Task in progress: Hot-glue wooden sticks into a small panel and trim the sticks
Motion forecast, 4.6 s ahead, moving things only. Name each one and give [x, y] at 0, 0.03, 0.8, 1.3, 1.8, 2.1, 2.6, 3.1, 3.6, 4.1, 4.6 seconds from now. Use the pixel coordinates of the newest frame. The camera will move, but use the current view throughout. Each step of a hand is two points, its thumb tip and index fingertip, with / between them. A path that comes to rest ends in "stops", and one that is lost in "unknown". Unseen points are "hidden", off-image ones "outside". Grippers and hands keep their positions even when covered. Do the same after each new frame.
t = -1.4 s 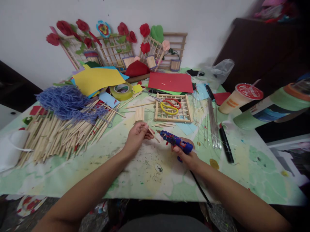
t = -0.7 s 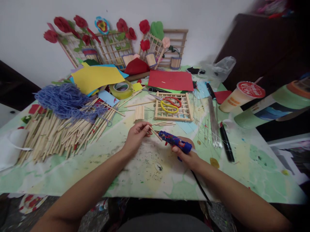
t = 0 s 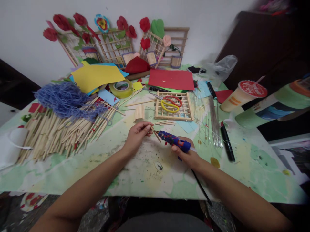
short wooden stick: [155, 134] [155, 134] [155, 134] [153, 132] [151, 130] [150, 129] [148, 127] [154, 134] [156, 137] [156, 137] [154, 133]
left hand: [151, 126]/[153, 125] [151, 126]/[153, 125] [150, 125]/[152, 124] [149, 124]/[151, 122] [147, 122]/[149, 121] [145, 121]/[147, 120] [143, 119]/[144, 118] [151, 126]/[153, 125] [153, 128]/[154, 126] [152, 128]/[154, 126] [149, 124]/[151, 123]
right hand: [170, 147]/[174, 151] [170, 147]/[175, 151] [170, 147]/[174, 151] [169, 147]/[170, 150] [168, 147]/[168, 149] [168, 147]/[168, 149] [168, 147]/[169, 150] [175, 147]/[173, 146] [172, 149]/[173, 150] [171, 147]/[168, 148] [170, 147]/[168, 148]

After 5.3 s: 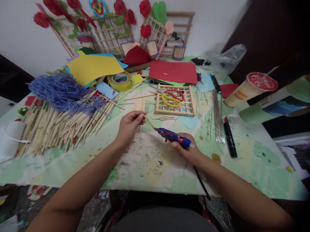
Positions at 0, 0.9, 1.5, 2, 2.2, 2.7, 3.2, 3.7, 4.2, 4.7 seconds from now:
blue hot glue gun: [174, 137] [175, 137] [175, 136] [179, 126] [180, 127] [179, 130] stops
short wooden stick: [150, 124] [147, 120] [144, 118] [152, 127] [151, 130] [153, 133] [153, 128] [166, 105] [166, 109] [167, 111]
small curved panel of glued sticks: [139, 105] [139, 105] [139, 105] [139, 105] [139, 105] [139, 105] [139, 105] [140, 108] [146, 109] [155, 115]
left hand: [145, 115]/[146, 113] [141, 113]/[142, 111] [138, 110]/[139, 108] [146, 117]/[148, 115] [147, 119]/[150, 118] [148, 122]/[152, 121] [144, 116]/[149, 112] [142, 96]/[144, 98] [151, 97]/[150, 101] [162, 102]/[160, 106]
right hand: [170, 143]/[169, 145] [171, 142]/[173, 146] [170, 141]/[173, 143] [177, 133]/[184, 128] [177, 125]/[183, 124] [148, 126]/[152, 125] [149, 121]/[152, 121] [165, 99]/[168, 98] [166, 97]/[167, 96] [165, 99]/[168, 99]

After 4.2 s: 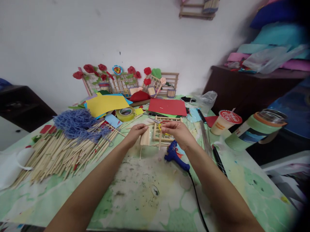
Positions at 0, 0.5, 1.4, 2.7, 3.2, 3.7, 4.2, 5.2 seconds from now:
small curved panel of glued sticks: [145, 137] [152, 142] [153, 142] [149, 138] [149, 138] [149, 134] [156, 135] [159, 142]
left hand: [149, 127]/[148, 130] [158, 132]/[156, 134] [157, 131]/[157, 133] [151, 126]/[152, 128] [151, 126]/[152, 128] [147, 123]/[148, 124] [150, 125]/[150, 126] [155, 131]/[154, 135]
right hand: [160, 129]/[161, 128] [159, 130]/[162, 130] [156, 131]/[159, 132] [150, 154]/[149, 126] [151, 154]/[149, 125] [168, 120]/[164, 119] [162, 125]/[164, 133] [162, 124]/[165, 133]

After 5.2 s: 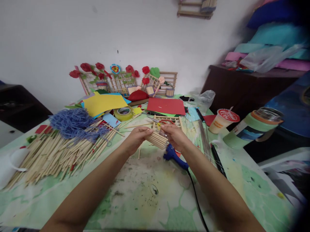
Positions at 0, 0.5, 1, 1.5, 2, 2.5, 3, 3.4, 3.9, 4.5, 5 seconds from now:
small curved panel of glued sticks: [158, 140] [152, 131] [150, 130] [149, 131] [148, 130] [147, 124] [143, 127] [146, 130] [145, 131] [150, 132] [163, 121]
left hand: [154, 129]/[153, 134] [148, 123]/[150, 125] [149, 125]/[150, 125] [147, 125]/[148, 127] [146, 123]/[147, 125] [136, 115]/[145, 116] [135, 116]/[143, 118] [140, 119]/[147, 120] [138, 118]/[147, 119] [141, 121]/[153, 123] [134, 117]/[134, 121]
right hand: [161, 123]/[163, 132] [159, 127]/[159, 129] [162, 130]/[158, 128] [158, 133]/[158, 131] [164, 126]/[158, 128] [160, 125]/[157, 126] [153, 132]/[152, 124] [147, 143]/[151, 118] [146, 147]/[150, 120] [158, 127]/[158, 126] [169, 119]/[168, 122]

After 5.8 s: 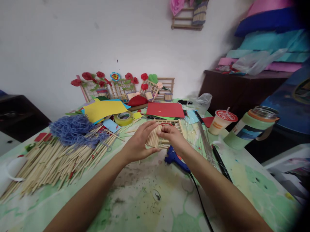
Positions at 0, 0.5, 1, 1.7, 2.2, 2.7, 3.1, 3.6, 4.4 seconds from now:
small curved panel of glued sticks: [154, 137] [154, 135] [151, 133] [125, 139] [131, 147] [130, 146] [130, 146] [138, 153] [135, 164]
red and yellow scissors: hidden hidden hidden hidden [159, 128] [161, 129] [166, 125] [152, 136] [153, 149]
left hand: [159, 151]/[160, 125] [158, 150]/[158, 123] [155, 137]/[152, 121] [131, 143]/[125, 129] [133, 147]/[131, 136] [131, 146]/[131, 137] [129, 144]/[132, 138] [137, 152]/[141, 143] [137, 163]/[134, 153]
right hand: [156, 132]/[156, 134] [156, 132]/[158, 135] [156, 133]/[156, 132] [193, 118]/[195, 118] [164, 131]/[166, 129] [164, 132]/[165, 127] [160, 133]/[167, 125] [143, 147]/[153, 138] [149, 157]/[156, 143]

